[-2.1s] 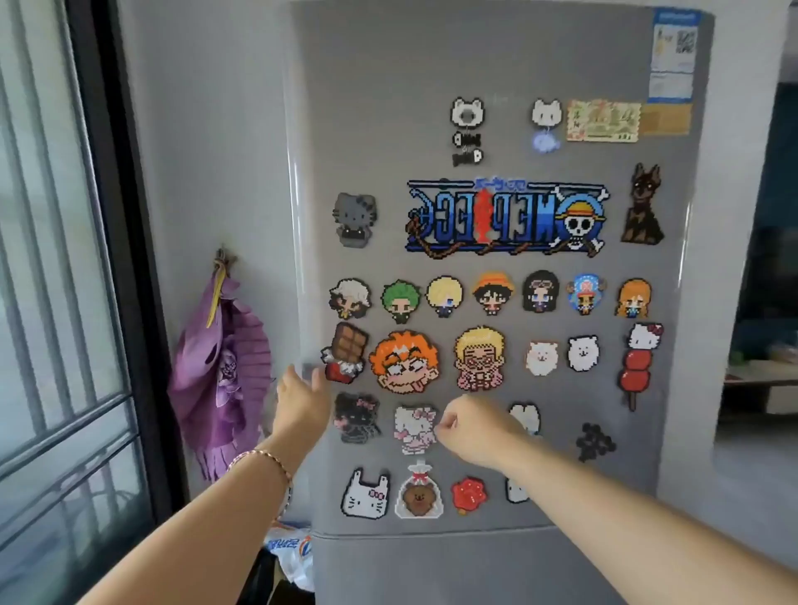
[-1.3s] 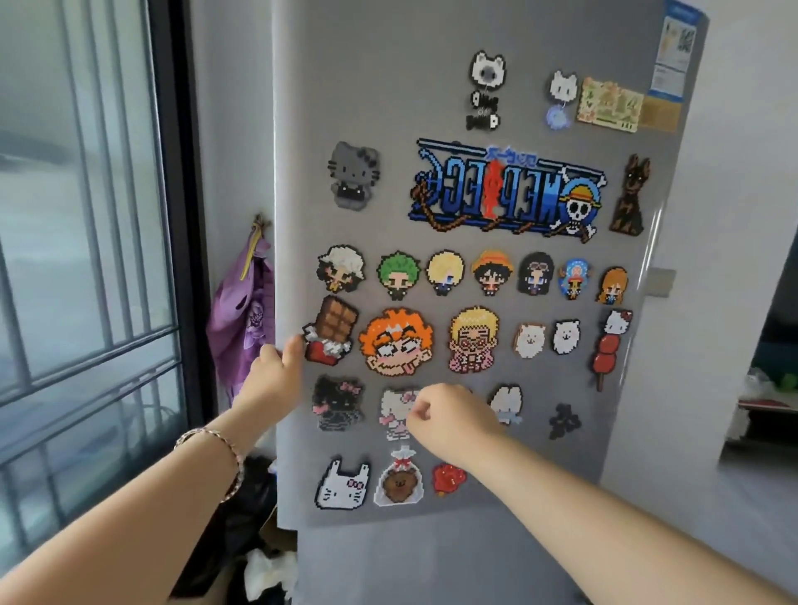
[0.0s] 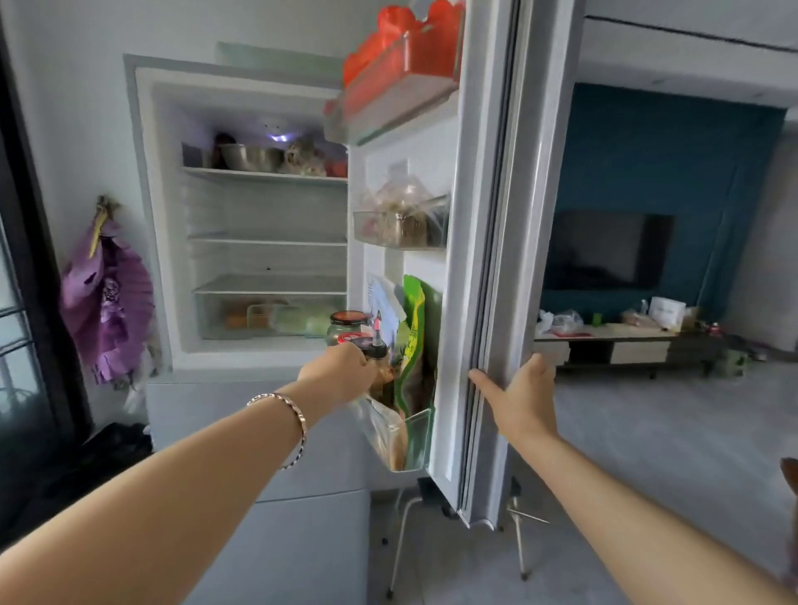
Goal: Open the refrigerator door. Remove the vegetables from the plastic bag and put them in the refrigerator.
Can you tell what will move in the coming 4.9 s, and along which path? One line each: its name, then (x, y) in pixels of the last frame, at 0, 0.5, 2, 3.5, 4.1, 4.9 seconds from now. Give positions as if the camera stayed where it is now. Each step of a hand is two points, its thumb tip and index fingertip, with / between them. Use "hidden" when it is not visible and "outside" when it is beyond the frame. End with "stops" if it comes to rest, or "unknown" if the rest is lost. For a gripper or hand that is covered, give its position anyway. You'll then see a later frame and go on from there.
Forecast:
gray refrigerator door with magnets: (449, 243) (472, 250) hidden hidden hidden hidden
left hand: (370, 366)/(361, 390) (433, 355)/(433, 372) unknown
right hand: (471, 370)/(518, 361) (558, 356)/(590, 334) unknown

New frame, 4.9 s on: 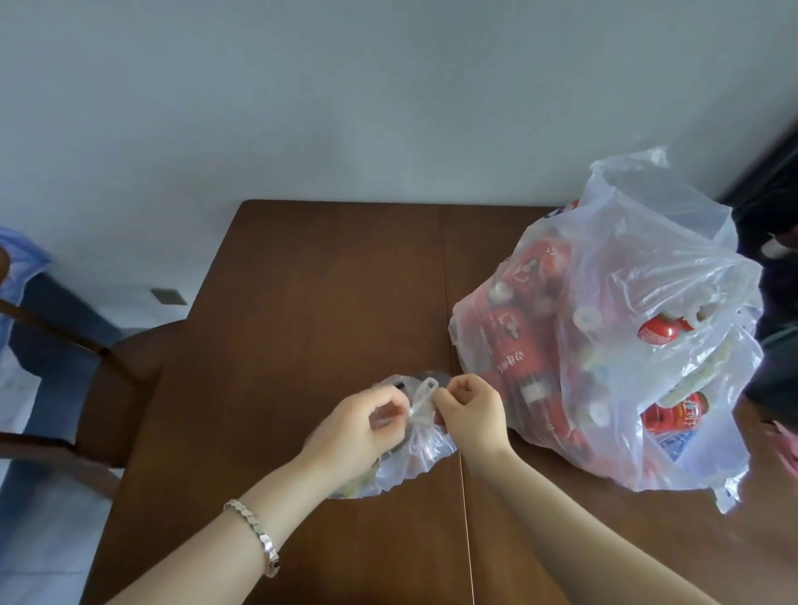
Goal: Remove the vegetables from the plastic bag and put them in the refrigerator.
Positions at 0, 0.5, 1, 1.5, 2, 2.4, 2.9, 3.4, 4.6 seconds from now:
small clear plastic bag: (401, 443) (394, 456) (394, 434) (427, 396) (424, 451) (419, 437) (383, 427) (417, 410) (422, 417)
plastic-wrapped carrots: hidden hidden (404, 426) (404, 426) (407, 416) (409, 408) (422, 424) (499, 376) (499, 343)
plastic-wrapped cut eggplant: hidden hidden (364, 413) (364, 413) (364, 413) (364, 413) (364, 413) (364, 413) (394, 381)
left hand: (409, 416)/(415, 420) (430, 446)/(418, 436) (299, 305)/(322, 333) (325, 293)/(335, 325) (378, 389)/(369, 347) (355, 402)/(356, 355) (304, 359)/(308, 330) (416, 416)/(421, 412) (386, 419)/(385, 394)
right hand: (436, 392)/(440, 397) (423, 435)/(417, 417) (501, 358)/(501, 390) (554, 346)/(543, 341) (360, 468)/(347, 424) (372, 443)/(391, 383) (433, 474)/(426, 407) (515, 429)/(467, 409) (485, 357)/(473, 360)

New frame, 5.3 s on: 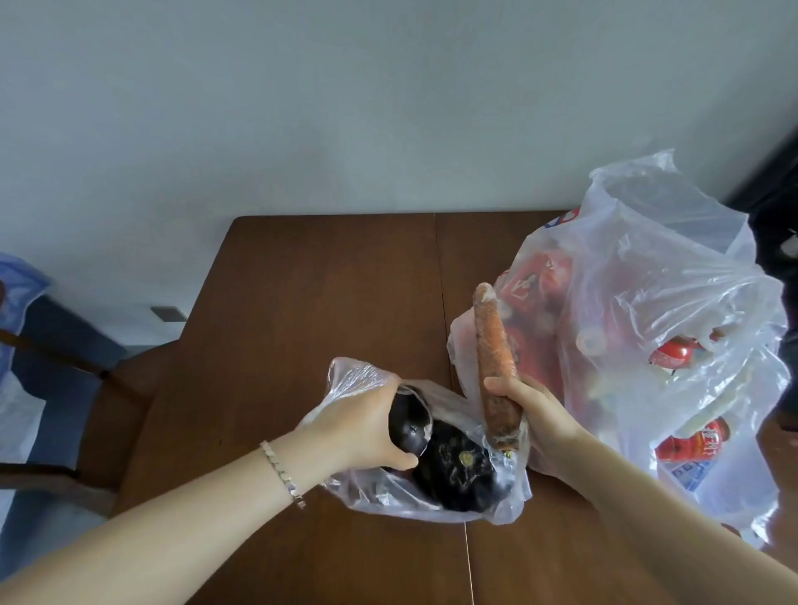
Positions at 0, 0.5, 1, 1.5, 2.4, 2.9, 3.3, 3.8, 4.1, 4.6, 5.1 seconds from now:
plastic-wrapped carrots: (496, 368) (533, 332) outside hidden hidden hidden hidden hidden hidden hidden hidden
plastic-wrapped cut eggplant: (399, 422) (488, 412) outside hidden hidden hidden hidden hidden hidden hidden hidden
left hand: (416, 457)/(406, 401) (466, 378)/(462, 307) outside unknown
right hand: (481, 390)/(475, 380) (505, 359)/(521, 346) outside unknown

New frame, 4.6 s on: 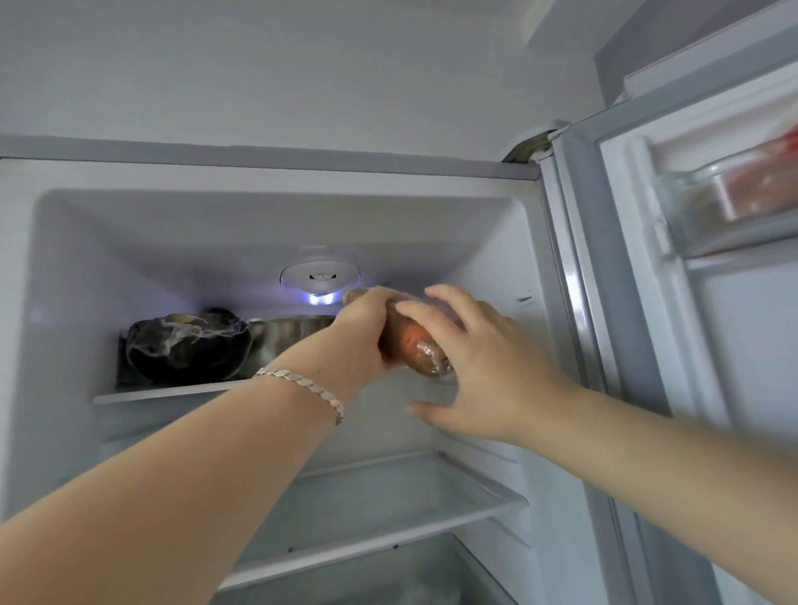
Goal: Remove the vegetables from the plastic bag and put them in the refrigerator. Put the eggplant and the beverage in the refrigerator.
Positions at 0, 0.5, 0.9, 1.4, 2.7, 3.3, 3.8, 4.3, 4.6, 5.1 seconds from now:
plastic-wrapped carrots: (405, 334) (443, 272) (423, 288) (414, 294) hidden hidden hidden hidden hidden hidden
left hand: (410, 302)/(420, 306) (383, 331)/(389, 305) (393, 341)/(398, 304) (392, 342)/(399, 318) unknown
right hand: (403, 408)/(397, 304) (431, 286)/(446, 256) (408, 301)/(426, 274) (418, 302)/(420, 282) unknown

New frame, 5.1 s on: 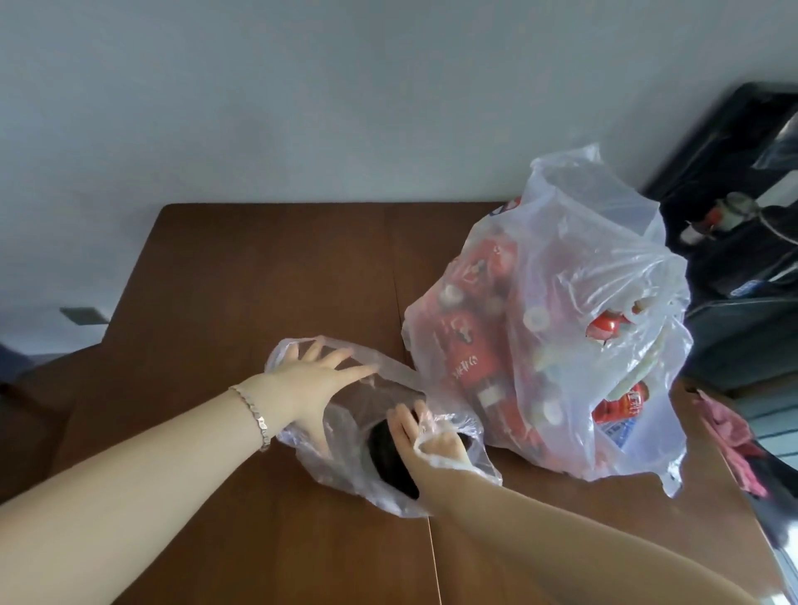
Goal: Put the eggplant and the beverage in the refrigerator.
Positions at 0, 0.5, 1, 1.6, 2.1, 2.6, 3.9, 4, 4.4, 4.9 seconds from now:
small clear plastic bag: (374, 424) (368, 442) (405, 452) (473, 454) (403, 443) (382, 453) stops
whole round eggplant: (405, 455) (409, 436) (439, 432) (493, 443) (563, 418) (587, 438) (552, 345) (557, 346) (525, 399) (508, 385)
red beverage bottle with white cap: hidden hidden hidden hidden hidden hidden (631, 313) (631, 313) (562, 307) (693, 243)
large white plastic bag of drinks: (555, 331) (555, 331) (555, 331) (555, 331) (555, 331) (555, 331) (602, 343) (607, 344) (561, 360) (561, 360)
left hand: (324, 446)/(378, 361) (340, 455)/(378, 379) (376, 448)/(406, 400) (409, 443)/(413, 440) (330, 450)/(338, 423) (537, 357)/(494, 342) (529, 265)/(555, 289) (535, 267)/(561, 292) (551, 374)/(510, 336) (539, 346)/(485, 314)
right hand: (417, 456)/(392, 400) (406, 442)/(371, 412) (425, 474)/(435, 384) (495, 458)/(483, 393) (618, 420)/(524, 388) (582, 474)/(577, 372) unknown

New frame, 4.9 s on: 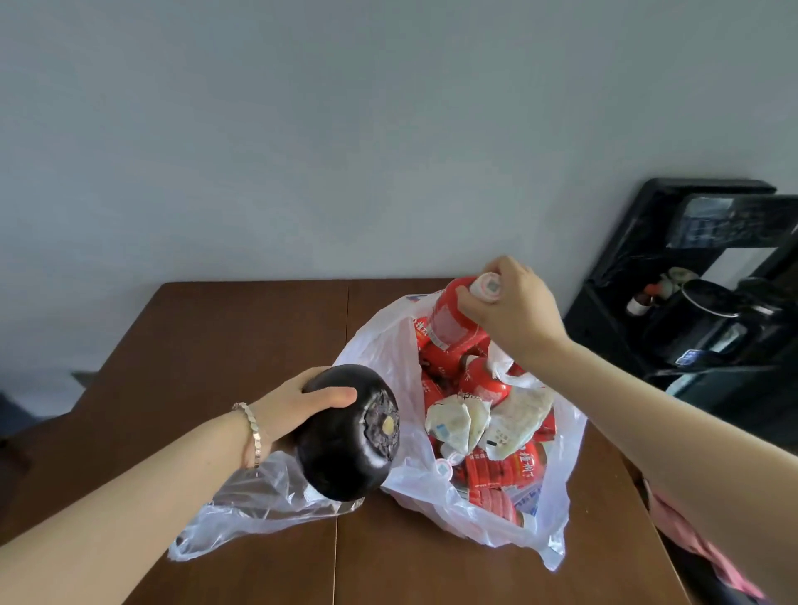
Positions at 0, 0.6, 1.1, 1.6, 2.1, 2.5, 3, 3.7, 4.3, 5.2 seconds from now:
whole round eggplant: (347, 432) (451, 422) hidden hidden hidden hidden hidden hidden hidden hidden
red beverage bottle with white cap: (459, 314) (615, 510) hidden hidden hidden hidden hidden hidden hidden hidden
left hand: (361, 396)/(356, 373) (471, 401)/(476, 342) unknown
right hand: (455, 288)/(480, 285) (618, 425)/(650, 439) unknown

